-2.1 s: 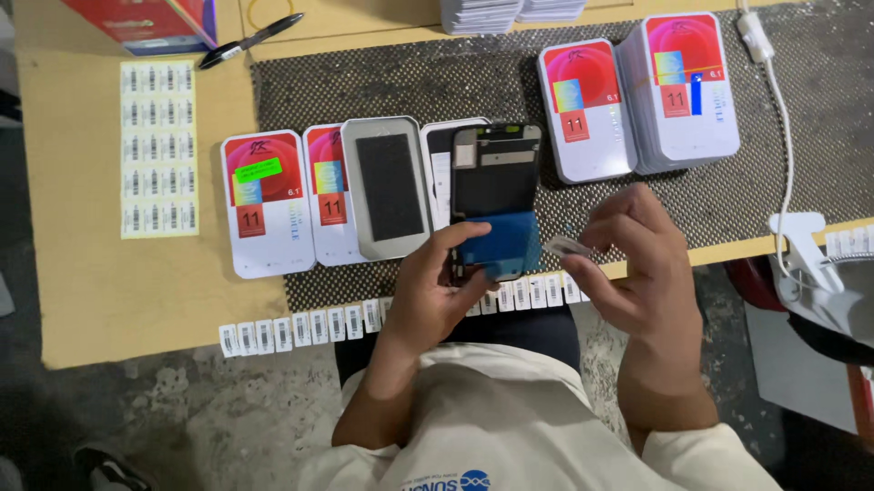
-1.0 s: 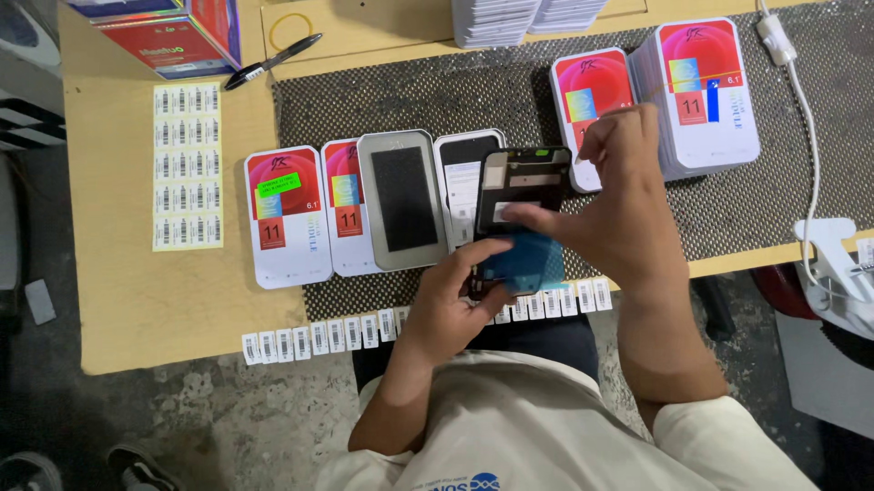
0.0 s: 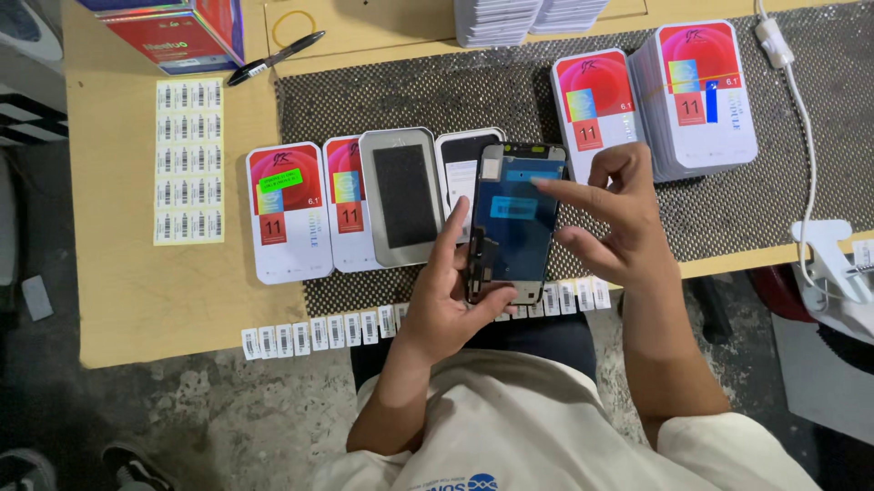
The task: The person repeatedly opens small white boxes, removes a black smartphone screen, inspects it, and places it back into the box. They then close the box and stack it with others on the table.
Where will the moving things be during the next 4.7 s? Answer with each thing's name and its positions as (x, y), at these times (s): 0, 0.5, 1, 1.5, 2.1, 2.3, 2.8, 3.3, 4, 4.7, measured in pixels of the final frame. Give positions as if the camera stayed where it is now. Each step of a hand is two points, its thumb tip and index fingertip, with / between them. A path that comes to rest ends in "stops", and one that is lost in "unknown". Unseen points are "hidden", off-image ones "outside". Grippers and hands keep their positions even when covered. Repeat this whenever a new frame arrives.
black smartphone screen: (516, 222) (485, 197) (542, 195) (478, 193) (478, 187) (484, 189) (484, 189) hidden hidden hidden
red and white box lid: (403, 196) (403, 196) (403, 196) (403, 196) (403, 196) (404, 187) (449, 175) (480, 192) (475, 197) (594, 108)
white box base: (467, 188) (467, 188) (467, 188) (467, 188) (467, 188) (467, 188) (467, 188) (479, 196) (470, 203) (595, 113)
small barcode sticker: (513, 207) (485, 188) hidden hidden hidden hidden hidden hidden hidden hidden
left hand: (508, 295)/(458, 201) (521, 262)/(469, 207) (514, 279)/(523, 231) (467, 226)/(451, 189) (488, 238)/(459, 196) (464, 238)/(428, 199) (481, 240)/(415, 175) (497, 261)/(485, 216) (461, 268)/(483, 213) (414, 254)/(378, 214)
right hand: (557, 233)/(538, 180) (492, 271)/(508, 203) (551, 255)/(551, 207) (522, 239)/(527, 184) (500, 260)/(489, 217) (499, 265)/(491, 216) (502, 267)/(510, 191) (510, 271)/(505, 205) (474, 277)/(487, 180) (558, 163)/(595, 104)

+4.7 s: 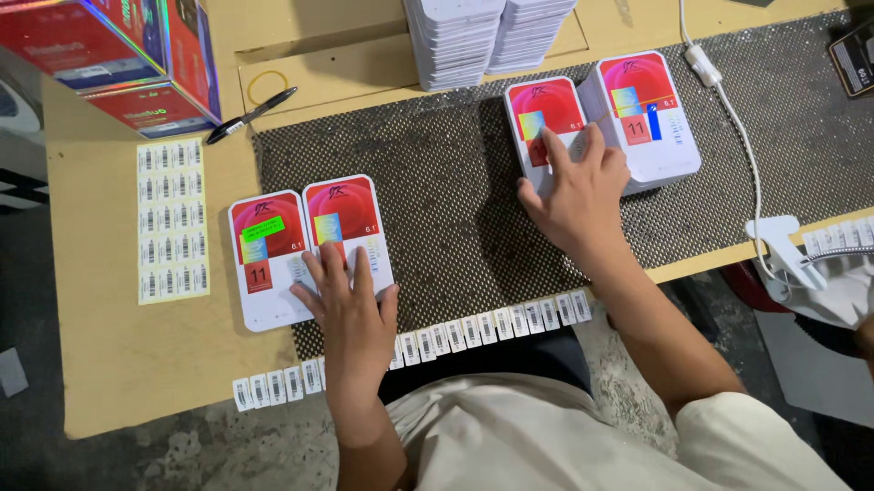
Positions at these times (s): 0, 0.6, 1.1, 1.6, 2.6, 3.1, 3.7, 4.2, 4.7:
red and white box lid: (348, 243) (391, 239) (433, 221) (436, 222) (435, 223) (433, 230) (432, 231) (434, 228) (453, 239)
left hand: (397, 287)/(359, 252) (441, 294)/(407, 248) (477, 292)/(464, 234) (480, 283)/(460, 229) (470, 281)/(465, 235) (476, 284)/(433, 230) (476, 280)/(430, 231) (473, 286)/(426, 225) (508, 284)/(436, 230)
right hand: (524, 188)/(550, 132) (522, 177)/(548, 119) (476, 281)/(476, 224) (482, 275)/(482, 214) (473, 289)/(479, 214) (485, 295)/(484, 231) (481, 297)/(485, 228) (475, 304)/(479, 227) (467, 250)/(461, 199)

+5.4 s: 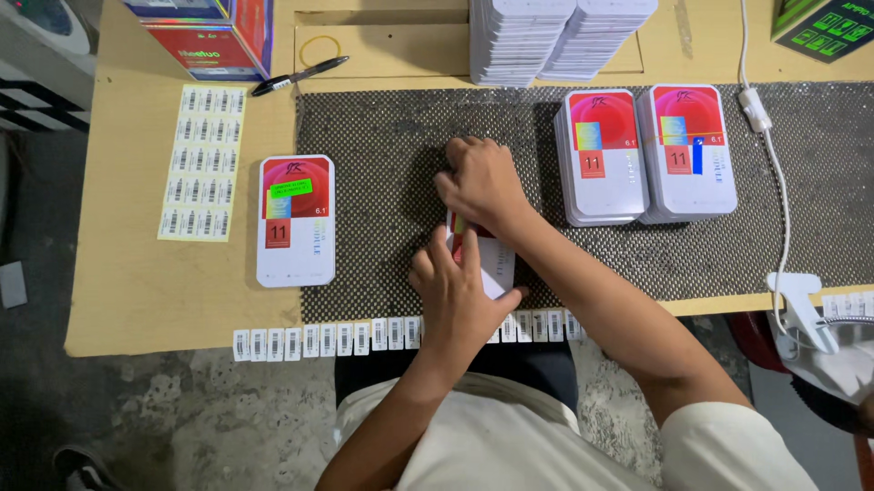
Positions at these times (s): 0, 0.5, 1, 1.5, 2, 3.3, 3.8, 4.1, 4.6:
red and white box lid: (481, 243) (483, 244) (422, 222) (415, 230) stops
black smartphone screen: hidden hidden hidden hidden (488, 224) (537, 224) (505, 240) (502, 234) (493, 201)
clear protective film: hidden hidden hidden hidden hidden hidden (511, 237) (507, 244) (489, 289)
left hand: (517, 298)/(467, 228) (514, 307)/(477, 229) (426, 261)/(390, 209) (429, 276)/(396, 232) (502, 287)/(488, 241) (514, 328)/(510, 269) (499, 312)/(497, 307) (502, 309)/(499, 305) (497, 280)/(497, 293)
right hand: (442, 179)/(459, 174) (449, 174)/(459, 166) (524, 226)/(537, 189) (506, 295)/(516, 223) (503, 179)/(507, 168) (593, 160)/(585, 154) (528, 170)/(525, 166) (514, 187)/(520, 209) (412, 402)/(420, 396)

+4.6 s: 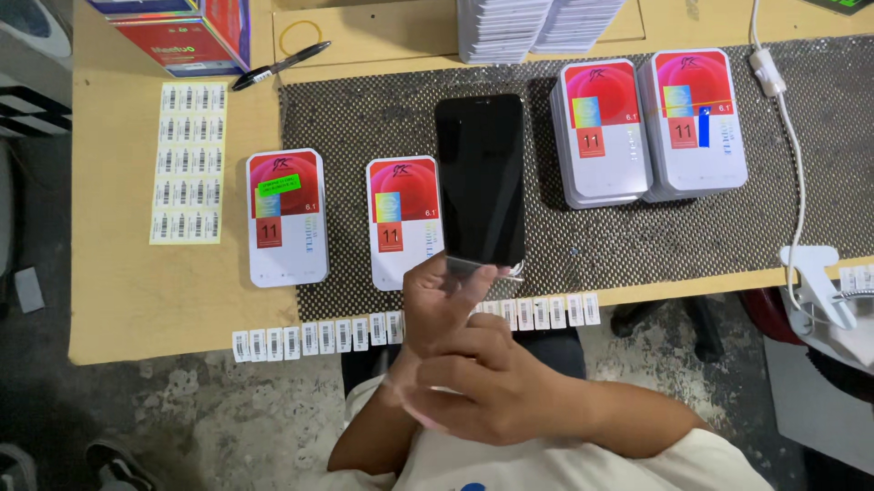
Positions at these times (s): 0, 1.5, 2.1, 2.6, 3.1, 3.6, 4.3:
black smartphone screen: (482, 183) (484, 188) (502, 204) (499, 196) (493, 206) (495, 196) (483, 227)
clear protective film: (481, 277) (580, 337) (501, 207) (497, 197) (493, 206) (495, 196) hidden
left hand: (490, 266)/(492, 279) (481, 267)/(479, 251) (493, 284)/(488, 277) (485, 279)/(484, 258) (483, 288)/(482, 267) (481, 288)/(481, 272) (463, 243)/(426, 179)
right hand: (405, 396)/(413, 390) (612, 342)/(617, 324) (533, 126)/(537, 123) (509, 298)/(484, 278) (584, 174)/(565, 144) (493, 272)/(498, 268) (498, 289)/(498, 283)

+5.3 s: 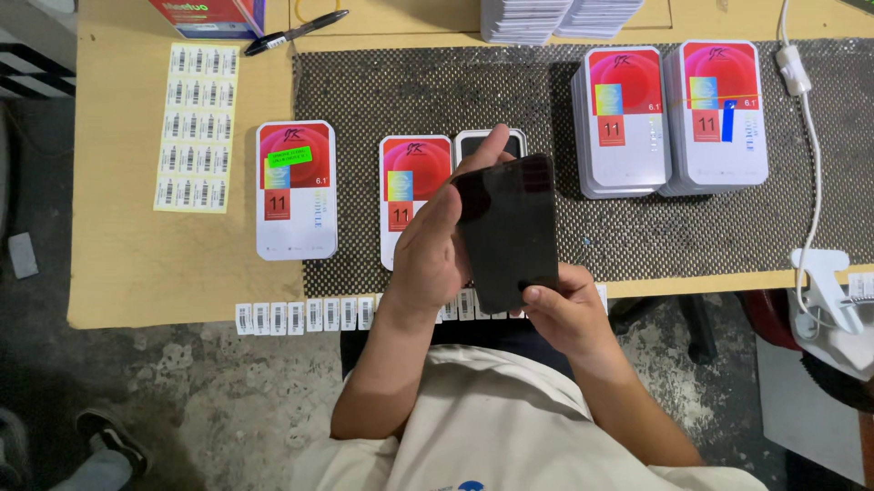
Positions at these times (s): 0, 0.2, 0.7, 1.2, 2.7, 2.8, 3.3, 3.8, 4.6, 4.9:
black smartphone screen: (508, 233) (522, 217) (476, 180) (519, 221) (551, 194) (552, 194) (551, 187) (554, 189) (543, 192) (543, 192)
left hand: (448, 191)/(495, 133) (410, 200)/(475, 140) (484, 233)/(495, 194) (483, 249)/(497, 195) (506, 237)/(461, 176) (492, 238)/(454, 180) (495, 240)/(465, 180) (503, 254)/(462, 182) (480, 245)/(454, 185) (477, 244)/(458, 187)
right hand: (524, 296)/(524, 291) (536, 286)/(533, 275) (473, 283)/(496, 216) (522, 251)/(527, 191) (548, 232)/(557, 198) (545, 229)/(555, 191) (512, 234)/(557, 176) (523, 236)/(565, 178) (515, 234)/(548, 177) (519, 232)/(550, 177)

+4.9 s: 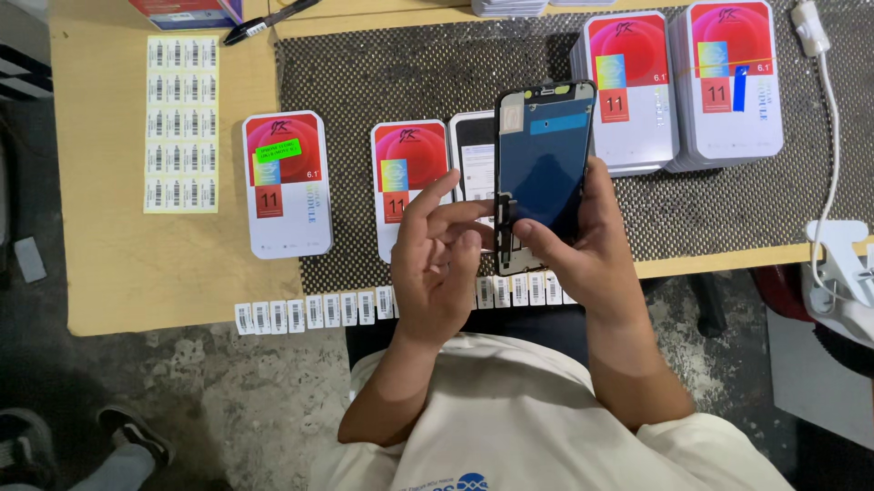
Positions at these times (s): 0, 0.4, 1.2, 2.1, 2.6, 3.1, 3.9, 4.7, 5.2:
black smartphone screen: (544, 177) (535, 185) (544, 160) (530, 201) (525, 207) (529, 211) (505, 203) (509, 204) (520, 222)
small barcode sticker: hidden hidden hidden hidden (609, 285) (609, 285) hidden (621, 266) (530, 224)
left hand: (476, 236)/(453, 177) (498, 236)/(451, 178) (524, 241)/(526, 213) (524, 263)/(509, 215) (516, 271)/(503, 231) (515, 270)/(504, 231) (501, 263)/(499, 211) (510, 261)/(505, 221) (502, 277)/(513, 243)
right hand: (520, 221)/(551, 160) (533, 219)/(547, 167) (532, 210)/(550, 158) (553, 203)/(552, 156) (591, 180)/(596, 141) (590, 170)/(595, 152) (556, 258)/(563, 254) (625, 280)/(619, 299) (514, 225)/(542, 214)

